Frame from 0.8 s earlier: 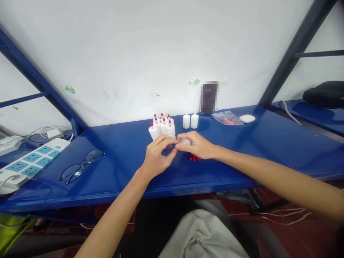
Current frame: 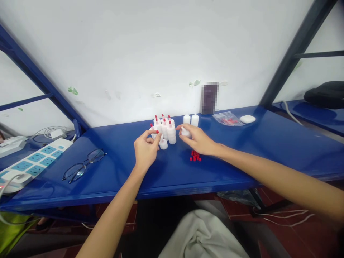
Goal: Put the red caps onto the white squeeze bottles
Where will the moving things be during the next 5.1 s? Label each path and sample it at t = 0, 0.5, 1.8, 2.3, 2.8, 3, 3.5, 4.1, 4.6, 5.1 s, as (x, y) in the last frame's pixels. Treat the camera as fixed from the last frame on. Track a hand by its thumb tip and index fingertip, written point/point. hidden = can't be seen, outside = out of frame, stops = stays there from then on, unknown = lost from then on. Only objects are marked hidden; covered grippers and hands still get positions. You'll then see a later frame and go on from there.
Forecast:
white nozzle bottle top: (185, 132) (192, 134) (188, 148) (159, 132) (162, 135) stops
white nozzle bottle top: hidden hidden hidden (187, 135) (185, 132) (188, 129) (189, 134) hidden hidden (154, 130)
small red cap: hidden hidden hidden (152, 132) (160, 132) (160, 131) (160, 131) (160, 131) (160, 131) hidden
small red cap: hidden hidden hidden hidden hidden hidden hidden (180, 145) (172, 138) (166, 132)
left hand: (161, 134)/(158, 134) (173, 145)/(175, 142) (182, 151)/(186, 148) (156, 131)/(154, 132) (166, 137)/(164, 135) (186, 157)/(190, 153) (191, 163)/(193, 161) (180, 148)/(179, 145) (181, 151)/(183, 148) (160, 126)/(157, 128)
right hand: (181, 136)/(177, 132) (185, 136)/(191, 140) (179, 150)/(183, 156) (185, 139)/(184, 142) (182, 134)/(179, 132) (183, 127)/(182, 132) (184, 129)/(187, 137) (181, 144)/(185, 150) (177, 149)/(180, 150) (198, 117)/(198, 110)

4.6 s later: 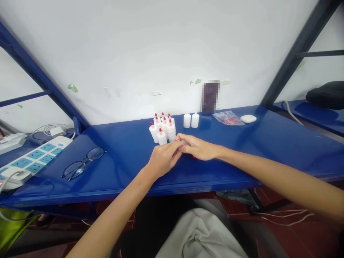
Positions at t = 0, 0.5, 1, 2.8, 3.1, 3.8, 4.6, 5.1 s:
white nozzle bottle top: hidden (154, 128) (163, 132) (162, 129) stops
white nozzle bottle top: (196, 116) (196, 116) (195, 117) (193, 126) (192, 127) (189, 131) stops
small red cap: (172, 137) (166, 130) (159, 124) stops
left hand: (181, 150)/(183, 147) (160, 125)/(157, 126) (163, 126)/(160, 128) unknown
right hand: (177, 148)/(180, 148) (199, 116)/(198, 109) (197, 119)/(198, 111) (189, 125)/(192, 130) (187, 126)/(190, 131) (185, 133)/(183, 132) stops

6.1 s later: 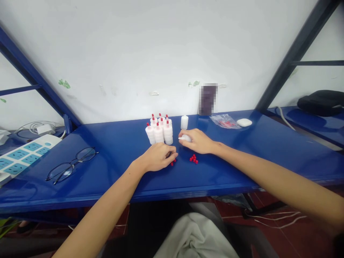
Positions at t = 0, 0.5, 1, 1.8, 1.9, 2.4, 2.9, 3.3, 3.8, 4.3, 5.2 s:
white nozzle bottle top: (184, 138) (184, 138) (184, 138) (183, 139) (182, 141) (183, 144) (183, 148) (185, 149) (184, 150) (184, 150) (154, 151)
small red cap: hidden hidden hidden hidden hidden (175, 147) hidden hidden hidden hidden (150, 148)
left hand: (176, 155)/(169, 161) (178, 153)/(170, 160) (178, 153)/(172, 160) (178, 155)/(169, 162) (178, 151)/(169, 160) (179, 147)/(172, 154) (181, 150)/(174, 156) (183, 154)/(176, 157) (184, 155)/(176, 158) (184, 155)/(177, 159) (157, 150)/(142, 157)
right hand: (180, 141)/(180, 141) (180, 142)/(179, 140) (180, 141)/(179, 140) (179, 143)/(175, 137) (178, 144)/(174, 141) (181, 147)/(181, 150) (177, 148)/(186, 153) (176, 155)/(188, 155) (176, 153)/(188, 155) (179, 153)/(188, 157) (182, 135)/(190, 141)

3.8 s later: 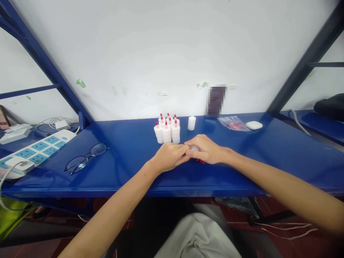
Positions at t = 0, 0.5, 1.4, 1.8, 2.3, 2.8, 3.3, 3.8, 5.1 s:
white nozzle bottle top: (192, 149) (191, 149) (162, 149) stops
white nozzle bottle top: hidden hidden (201, 134) (195, 140) (187, 150) (188, 152) (170, 143) (159, 135) (162, 145)
white nozzle bottle top: hidden hidden hidden hidden hidden hidden (190, 142) (190, 141) (190, 161)
left hand: (192, 154)/(183, 157) (191, 155)/(184, 158) (164, 148)/(150, 154) (173, 151)/(160, 160) (190, 156)/(180, 160) (189, 156)/(182, 157) (169, 142)/(158, 157) (161, 138)/(152, 151) (186, 162)/(174, 161)
right hand: (184, 152)/(195, 155) (186, 152)/(195, 157) (190, 135)/(197, 141) (184, 140)/(193, 149) (181, 158)/(180, 152) (186, 158)/(179, 151) (185, 148)/(179, 141) (182, 146)/(179, 136) (182, 155)/(188, 166)

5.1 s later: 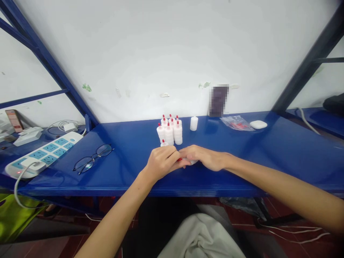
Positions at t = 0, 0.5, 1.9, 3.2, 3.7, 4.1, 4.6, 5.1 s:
white nozzle bottle top: (192, 161) hidden (163, 141) stops
white nozzle bottle top: hidden hidden (196, 146) (188, 151) (161, 134) (162, 140) stops
small red cap: (181, 159) hidden (161, 137) (163, 138) hidden hidden hidden hidden
left hand: (189, 162)/(177, 161) (191, 164)/(181, 165) (163, 139)/(163, 137) (182, 156)/(185, 154) (159, 134)/(156, 135) (163, 135)/(162, 137) (168, 140)/(168, 138) (201, 162)/(196, 157)
right hand: (185, 156)/(190, 166) (184, 165)/(196, 167) (189, 147)/(184, 148) (181, 156)/(183, 158) (187, 144)/(183, 137) (189, 139)/(185, 136) (189, 137)/(186, 136) (193, 134)/(189, 137)

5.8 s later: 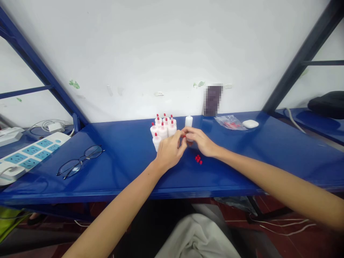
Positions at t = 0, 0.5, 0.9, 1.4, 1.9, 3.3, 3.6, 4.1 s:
white nozzle bottle top: hidden (190, 129) (191, 128) (161, 130) (156, 136) stops
stack of white nozzle bottle tops: (189, 122) (189, 122) (189, 122) (189, 122) hidden (194, 128) (191, 134) (183, 150)
small red cap: (183, 135) (184, 127) (185, 128) (155, 126) (155, 130) stops
left hand: (184, 140)/(185, 138) (187, 144)/(184, 147) (191, 150)/(184, 157) (190, 151)/(189, 152) (191, 151)/(185, 158) (200, 161)/(187, 163) (186, 159)/(174, 166) (182, 153)/(172, 160)
right hand: (186, 135)/(184, 140) (186, 131)/(183, 131) (186, 131)/(185, 129) (156, 129)/(156, 130) (167, 123)/(168, 122) (186, 131)/(187, 132) (184, 137)/(187, 140) (183, 149)/(185, 155)

